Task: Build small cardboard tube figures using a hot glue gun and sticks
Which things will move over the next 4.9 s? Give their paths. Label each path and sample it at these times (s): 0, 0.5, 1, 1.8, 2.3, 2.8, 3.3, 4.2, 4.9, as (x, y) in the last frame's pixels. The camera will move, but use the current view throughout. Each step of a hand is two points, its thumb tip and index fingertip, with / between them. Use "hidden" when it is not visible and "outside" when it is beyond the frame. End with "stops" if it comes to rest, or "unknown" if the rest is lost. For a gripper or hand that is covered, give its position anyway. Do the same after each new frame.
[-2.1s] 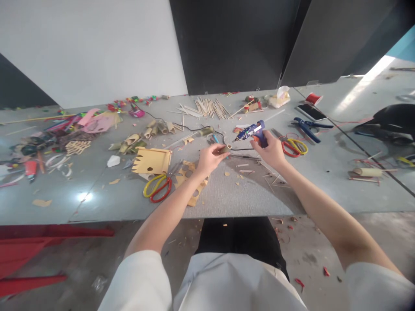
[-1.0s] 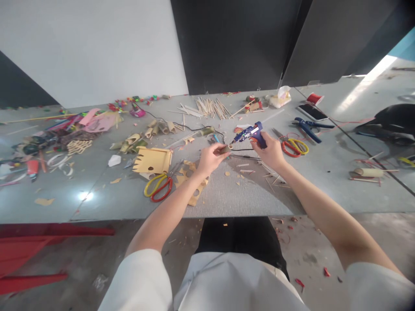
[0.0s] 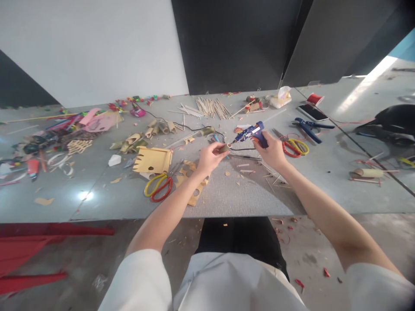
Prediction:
blue hot glue gun: (253, 132) (253, 132) (253, 132) (252, 133) (252, 133) (252, 132) (255, 131) (262, 140) (261, 139)
right hand: (255, 142)/(259, 143) (255, 142)/(259, 144) (255, 143)/(258, 143) (254, 143)/(257, 144) (254, 143)/(257, 143) (255, 143)/(257, 143) (256, 140)/(259, 141) (248, 149)/(249, 146) (230, 174)/(230, 174)

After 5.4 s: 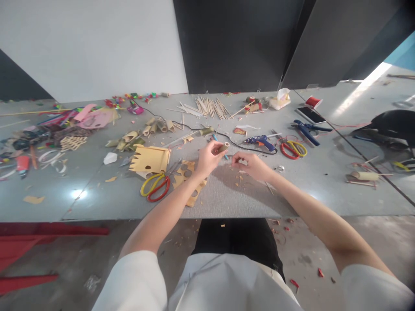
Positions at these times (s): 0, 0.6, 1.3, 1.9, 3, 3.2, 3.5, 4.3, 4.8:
short olive-green tube: (222, 148) (229, 156) (227, 151) (221, 148) (230, 153) stops
left hand: (229, 151)/(224, 147) (235, 160)/(232, 155) (232, 156)/(228, 151) (228, 151)/(222, 147) (236, 159)/(232, 153) stops
right hand: (233, 165)/(234, 165) (240, 154)/(243, 151) (239, 155)/(243, 153) (203, 221)/(195, 210) (243, 147)/(241, 146) (242, 148)/(240, 148) (241, 149)/(239, 149) (242, 150)/(239, 149) (242, 152)/(236, 151)

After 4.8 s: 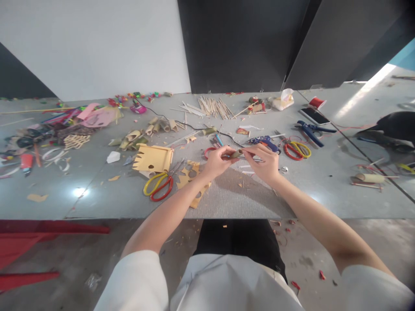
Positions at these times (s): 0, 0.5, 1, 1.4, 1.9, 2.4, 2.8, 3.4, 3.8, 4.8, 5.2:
left hand: (240, 160)/(237, 154) (240, 160)/(236, 154) (240, 160)/(236, 154) (240, 160)/(236, 156) (240, 159)/(235, 153) (239, 157)/(238, 147) (238, 157)/(236, 148) (237, 157)/(236, 148) (238, 157)/(236, 142) (237, 156)/(237, 148) (238, 149)/(236, 138)
right hand: (246, 153)/(240, 151) (244, 157)/(237, 152) (245, 157)/(238, 152) (244, 157)/(237, 152) (245, 157)/(239, 148) (235, 164)/(237, 145) (236, 162)/(235, 147) (236, 162)/(237, 146) (237, 161)/(236, 145) (235, 163)/(237, 141) (236, 157)/(234, 137)

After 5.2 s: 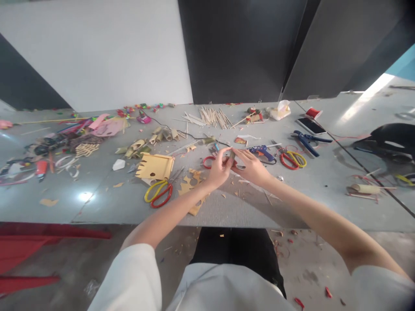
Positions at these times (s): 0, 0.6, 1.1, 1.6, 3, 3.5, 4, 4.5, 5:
left hand: (234, 160)/(232, 149) (239, 160)/(238, 155) stops

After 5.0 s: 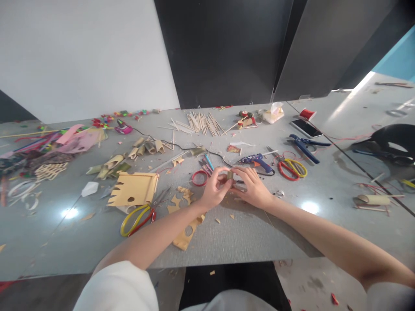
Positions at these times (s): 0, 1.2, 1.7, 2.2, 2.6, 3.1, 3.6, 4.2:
left hand: (232, 182)/(230, 172) (232, 181)/(229, 170) (233, 181)/(231, 171) (231, 180)/(230, 167) (228, 175)/(224, 168) (227, 178)/(228, 174) (226, 174)/(234, 176) (232, 178)/(237, 176)
right hand: (231, 188)/(230, 169) (231, 188)/(230, 168) (230, 187)/(231, 168) (233, 186)/(231, 168) (255, 175)/(254, 176) (256, 175)/(250, 176) (243, 181)/(236, 177) (246, 182)/(238, 177)

